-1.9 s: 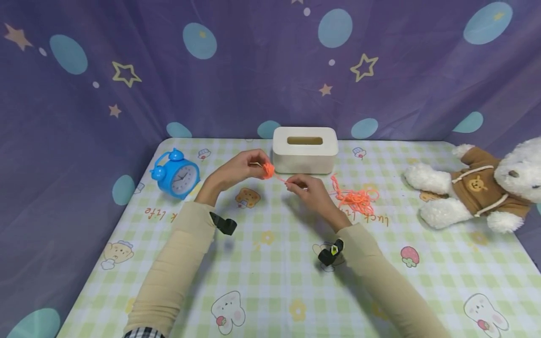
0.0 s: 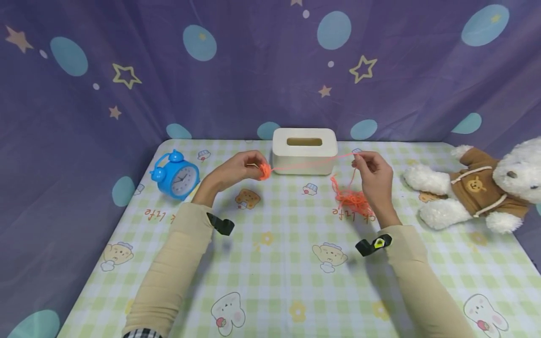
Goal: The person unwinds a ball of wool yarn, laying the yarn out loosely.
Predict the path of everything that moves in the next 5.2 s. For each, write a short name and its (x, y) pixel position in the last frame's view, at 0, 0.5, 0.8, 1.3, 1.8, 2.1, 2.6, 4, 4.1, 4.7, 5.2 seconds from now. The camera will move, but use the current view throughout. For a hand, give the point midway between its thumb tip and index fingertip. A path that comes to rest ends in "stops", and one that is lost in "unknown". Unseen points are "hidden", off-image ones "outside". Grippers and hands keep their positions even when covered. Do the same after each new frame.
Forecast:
right hand: (350, 154) (365, 153) (373, 150) (391, 150) (402, 149) (407, 147) (403, 153) (360, 169) (349, 168) (292, 176) (284, 185)

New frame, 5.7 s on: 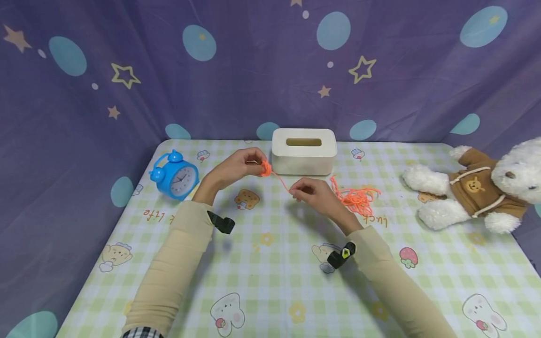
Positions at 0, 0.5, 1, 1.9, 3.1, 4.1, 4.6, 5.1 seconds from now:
right hand: (284, 192) (291, 193) (308, 164) (344, 158) (380, 147) (405, 146) (409, 146) (415, 146)

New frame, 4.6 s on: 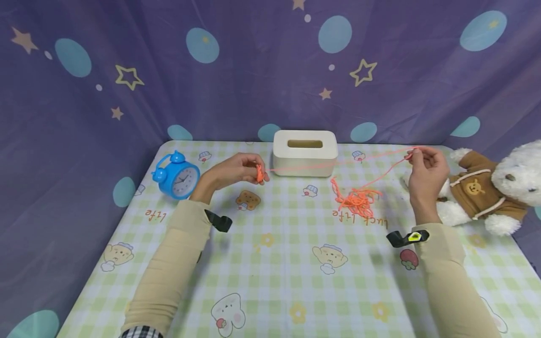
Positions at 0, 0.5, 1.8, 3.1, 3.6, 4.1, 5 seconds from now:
right hand: (410, 148) (415, 148) (380, 184) (306, 176) (278, 183) (283, 189) (306, 171)

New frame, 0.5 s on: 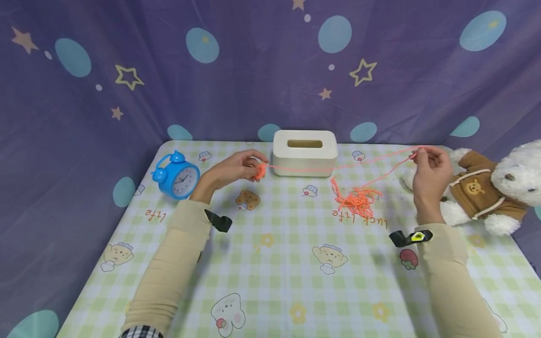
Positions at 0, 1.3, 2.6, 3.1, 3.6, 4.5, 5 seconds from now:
orange wool yarn: (358, 201) (357, 202) (362, 199) (358, 200) (358, 200) (362, 200) (369, 197)
right hand: (415, 147) (380, 183) (306, 176) (278, 183) (283, 189) (306, 171) (321, 163)

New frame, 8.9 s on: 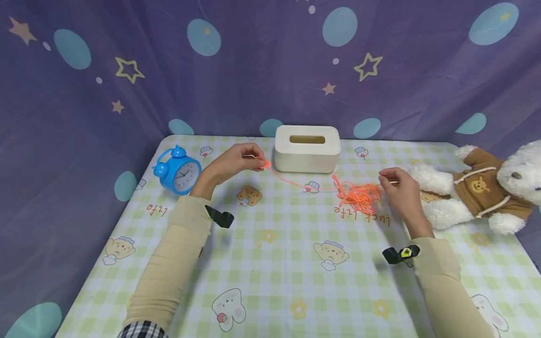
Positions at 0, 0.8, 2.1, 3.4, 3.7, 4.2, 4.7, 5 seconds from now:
left hand: (257, 162) (260, 163) (254, 156) (251, 156) stops
right hand: (374, 173) (292, 174) (310, 171) (366, 158) (380, 158) (400, 159) (410, 162) (402, 171)

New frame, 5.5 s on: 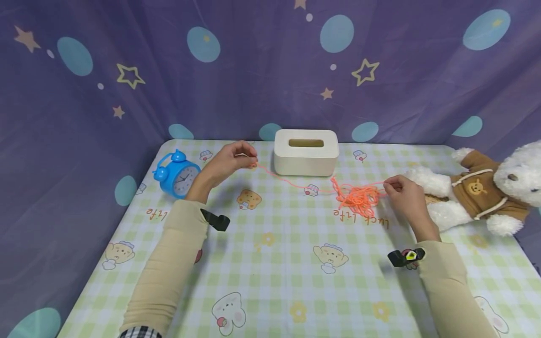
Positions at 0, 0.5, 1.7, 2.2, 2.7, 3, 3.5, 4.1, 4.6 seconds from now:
left hand: (249, 158) (251, 158) (254, 160) (254, 164) (252, 162) (249, 161) (245, 160) (240, 167) (241, 176)
right hand: (380, 182) (366, 167) (277, 180) (293, 165) (301, 164) (305, 164) (309, 168) (309, 179) (309, 184)

